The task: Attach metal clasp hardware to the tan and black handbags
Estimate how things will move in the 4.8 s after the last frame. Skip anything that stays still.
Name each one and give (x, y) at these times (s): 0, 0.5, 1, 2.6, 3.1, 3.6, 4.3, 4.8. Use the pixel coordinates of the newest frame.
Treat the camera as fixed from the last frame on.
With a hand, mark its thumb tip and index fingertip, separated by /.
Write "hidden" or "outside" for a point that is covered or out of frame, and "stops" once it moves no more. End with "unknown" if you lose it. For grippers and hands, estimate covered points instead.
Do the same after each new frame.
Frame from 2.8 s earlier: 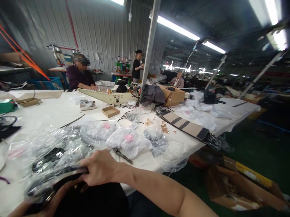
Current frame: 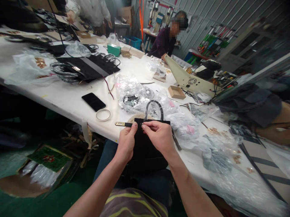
black and tan handbag panel: (147, 148) (153, 149) (158, 150) hidden hidden hidden (146, 151) (151, 151)
small gold strap fitting: (141, 124) (139, 125) (149, 125) hidden hidden hidden hidden hidden
small gold strap fitting: hidden hidden hidden hidden hidden (237, 118) (158, 144) (165, 141)
right hand: (143, 125)/(142, 124) (141, 126)/(139, 126) (149, 125)/(147, 125) (227, 121)/(231, 122) unknown

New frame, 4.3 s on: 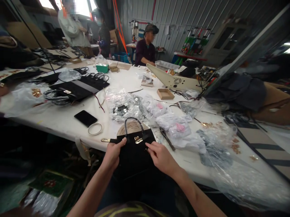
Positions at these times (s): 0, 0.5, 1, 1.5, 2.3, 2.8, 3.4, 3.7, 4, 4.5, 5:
black and tan handbag panel: (135, 158) (139, 157) (141, 159) (137, 153) (135, 154) (132, 157) (139, 161) (141, 161) (142, 161) (143, 162) (143, 165)
small gold strap fitting: (147, 149) (153, 144) (159, 139) (165, 134) (166, 156) (166, 158) (150, 134) (153, 136) (154, 136) (154, 138) (157, 139)
left hand: (128, 137)/(127, 135) (130, 137)/(128, 132) (130, 137)/(127, 130) (125, 135)/(125, 132) (125, 136)/(123, 131) (121, 138)/(120, 132) (130, 138)/(127, 130) (131, 139)/(128, 132) (133, 139)/(131, 133) (134, 139)/(133, 141) (133, 140)/(133, 137)
right hand: (150, 148)/(143, 144) (153, 131)/(150, 130) (152, 136)/(150, 135) (165, 138)/(164, 132) (169, 160)/(165, 154) (167, 160)/(163, 152) (151, 131)/(151, 128) (154, 137)/(153, 134) (154, 137)/(153, 135) (154, 138)/(152, 140) (158, 141)/(168, 132)

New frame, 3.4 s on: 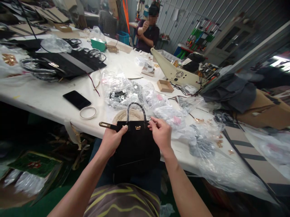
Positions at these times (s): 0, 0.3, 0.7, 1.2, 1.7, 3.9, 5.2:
black and tan handbag panel: (136, 148) (137, 149) (139, 148) (139, 149) (139, 152) (193, 174) (129, 139)
small gold strap fitting: (149, 124) (151, 126) (152, 126) (152, 127) (155, 129) hidden hidden
left hand: (129, 125)/(126, 116) (129, 126)/(126, 119) (131, 126)/(129, 120) (133, 127)/(131, 128) (133, 127)/(132, 124) unknown
right hand: (151, 121)/(150, 117) (152, 126)/(151, 124) (152, 126)/(151, 125) (151, 128)/(149, 129) (156, 131)/(166, 123) outside (142, 119)/(143, 118)

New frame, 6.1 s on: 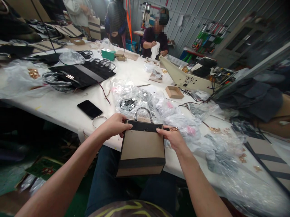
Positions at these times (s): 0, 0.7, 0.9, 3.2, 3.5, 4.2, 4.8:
black and tan handbag panel: (142, 147) (141, 151) (143, 154) (151, 151) (148, 154) (146, 155) (145, 156)
right hand: (157, 129)/(156, 129) (155, 132)/(154, 128) (156, 134)/(156, 129) (163, 133)/(163, 125) (162, 134)/(161, 126) (160, 134)/(160, 127) (136, 106)/(133, 101)

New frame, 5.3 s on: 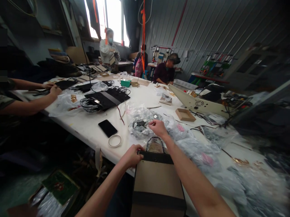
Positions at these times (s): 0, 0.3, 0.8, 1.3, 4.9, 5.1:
small silver backing plate: (148, 125) (161, 148) (161, 157) (164, 157) (155, 160) (157, 160)
left hand: (141, 157)/(144, 151) (142, 156)/(145, 152) (146, 150)/(146, 143) (151, 159)/(154, 156) (152, 165)/(153, 159) (153, 165)/(154, 161)
right hand: (150, 125)/(149, 125) (162, 149)/(159, 145) (165, 158)/(161, 156) (168, 158)/(164, 156) (158, 161)/(156, 163) (161, 157)/(160, 158)

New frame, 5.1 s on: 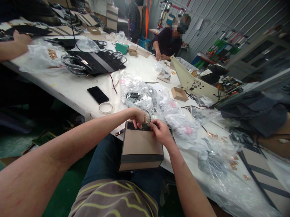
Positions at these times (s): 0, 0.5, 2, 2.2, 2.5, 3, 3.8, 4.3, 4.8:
right hand: (150, 125)/(149, 125) (148, 129)/(144, 128) (151, 128)/(146, 128) (153, 126)/(150, 121) (149, 127)/(146, 129) (148, 126)/(144, 127) (147, 128)/(143, 128) (150, 132)/(144, 129) (148, 132)/(143, 131)

